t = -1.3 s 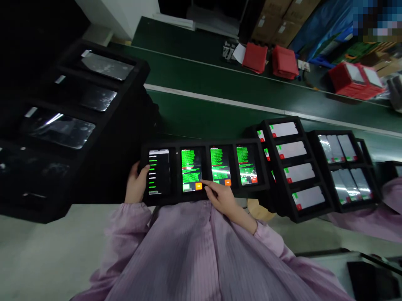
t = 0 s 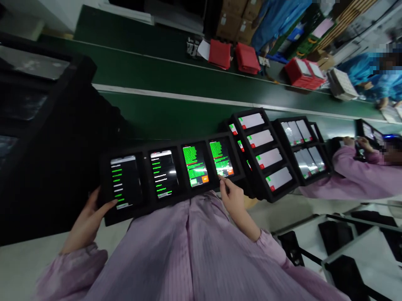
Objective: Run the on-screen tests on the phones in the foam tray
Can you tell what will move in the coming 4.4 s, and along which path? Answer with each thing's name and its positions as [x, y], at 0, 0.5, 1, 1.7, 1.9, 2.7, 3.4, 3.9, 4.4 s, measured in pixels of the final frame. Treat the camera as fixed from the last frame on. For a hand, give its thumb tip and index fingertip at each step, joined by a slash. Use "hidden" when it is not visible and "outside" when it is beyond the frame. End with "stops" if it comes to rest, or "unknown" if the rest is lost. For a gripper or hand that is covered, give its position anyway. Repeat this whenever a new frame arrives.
black foam tray with four phones: [176, 172] [175, 171] [176, 171] [175, 171] [176, 171] [180, 169] [180, 168] [177, 171] [217, 167]
left hand: [117, 195]/[108, 182] [119, 194]/[111, 180] [121, 194]/[113, 181] [122, 192]/[111, 181] [122, 192]/[114, 181] [110, 198]/[105, 183] [109, 192]/[105, 185] [96, 194]/[100, 200] unknown
right hand: [217, 181]/[212, 175] [218, 180]/[212, 174] [200, 185]/[194, 178] [222, 177]/[217, 172] [222, 177]/[217, 172] [170, 194]/[165, 189] [221, 164]/[216, 162] [233, 156]/[234, 163] [285, 191]/[278, 193]

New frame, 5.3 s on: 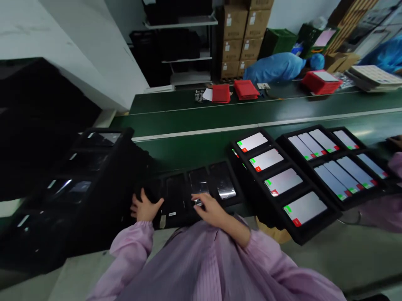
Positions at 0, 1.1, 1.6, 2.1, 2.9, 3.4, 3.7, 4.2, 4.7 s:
right hand: [196, 204]/[191, 199] [202, 193]/[201, 190] [225, 182]/[226, 179] [224, 179]/[225, 179] [189, 202]/[186, 197] [219, 190]/[217, 191] [216, 185]/[213, 181] [182, 221]/[178, 220] [189, 208]/[183, 206]

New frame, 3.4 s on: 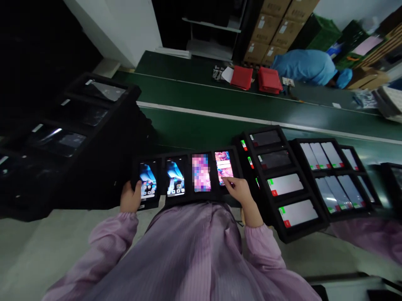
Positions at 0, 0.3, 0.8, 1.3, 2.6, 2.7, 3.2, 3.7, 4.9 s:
left hand: [136, 180]/[137, 178] [135, 180]/[137, 178] [135, 186]/[135, 181] [146, 192]/[137, 182] [136, 182]/[132, 183] stops
right hand: [221, 179]/[218, 179] [219, 174]/[216, 168] [178, 200]/[174, 198] [188, 189]/[182, 185] [230, 185]/[225, 182] [231, 182]/[226, 180] [224, 182]/[219, 180] [229, 181]/[225, 180] [225, 174]/[221, 169]

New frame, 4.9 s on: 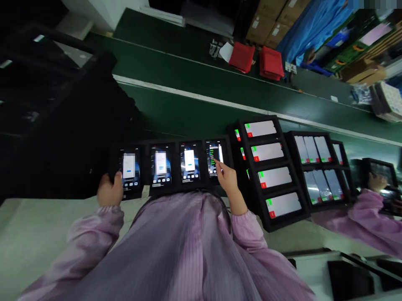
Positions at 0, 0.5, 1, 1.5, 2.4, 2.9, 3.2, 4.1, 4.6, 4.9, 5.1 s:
right hand: [216, 164]/[212, 160] [181, 170]/[178, 163] [195, 165]/[193, 162] [192, 166]/[190, 162] [186, 168]/[182, 162] [194, 165]/[191, 161] [188, 169]/[184, 162] [165, 167]/[165, 168] [160, 170]/[159, 168] [161, 169]/[159, 166] [164, 166]/[164, 166]

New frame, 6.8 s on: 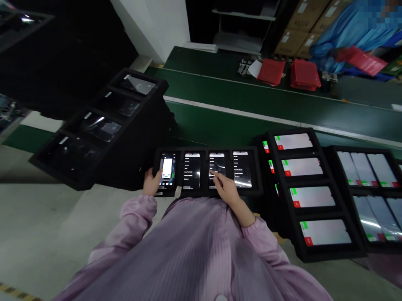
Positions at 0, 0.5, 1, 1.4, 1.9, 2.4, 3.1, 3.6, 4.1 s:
left hand: [157, 168]/[157, 167] [160, 170]/[156, 165] [156, 168]/[155, 164] [155, 168]/[155, 165] [155, 167]/[155, 165] [155, 166]/[155, 166] [157, 160]/[157, 162] stops
right hand: [212, 177]/[207, 177] [213, 177]/[207, 175] [213, 177]/[207, 175] [206, 179]/[200, 173] [192, 176]/[187, 171] [194, 168]/[190, 165] [218, 169]/[214, 164] [236, 168]/[233, 164] [244, 171]/[238, 171]

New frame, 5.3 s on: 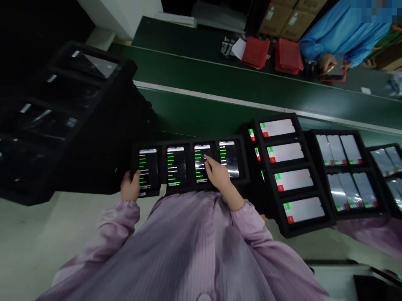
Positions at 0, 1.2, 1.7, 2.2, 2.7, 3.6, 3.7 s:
left hand: [135, 169]/[137, 169] [133, 168]/[136, 169] [133, 162]/[137, 162] [133, 162]/[136, 161] [133, 162]/[135, 163] [140, 181]/[135, 174] [138, 178]/[136, 174]
right hand: [205, 163]/[200, 157] [217, 162]/[212, 157] [186, 173]/[180, 167] [180, 165]/[176, 160] [187, 178]/[181, 173] [196, 183]/[190, 178] [201, 183]/[196, 178]

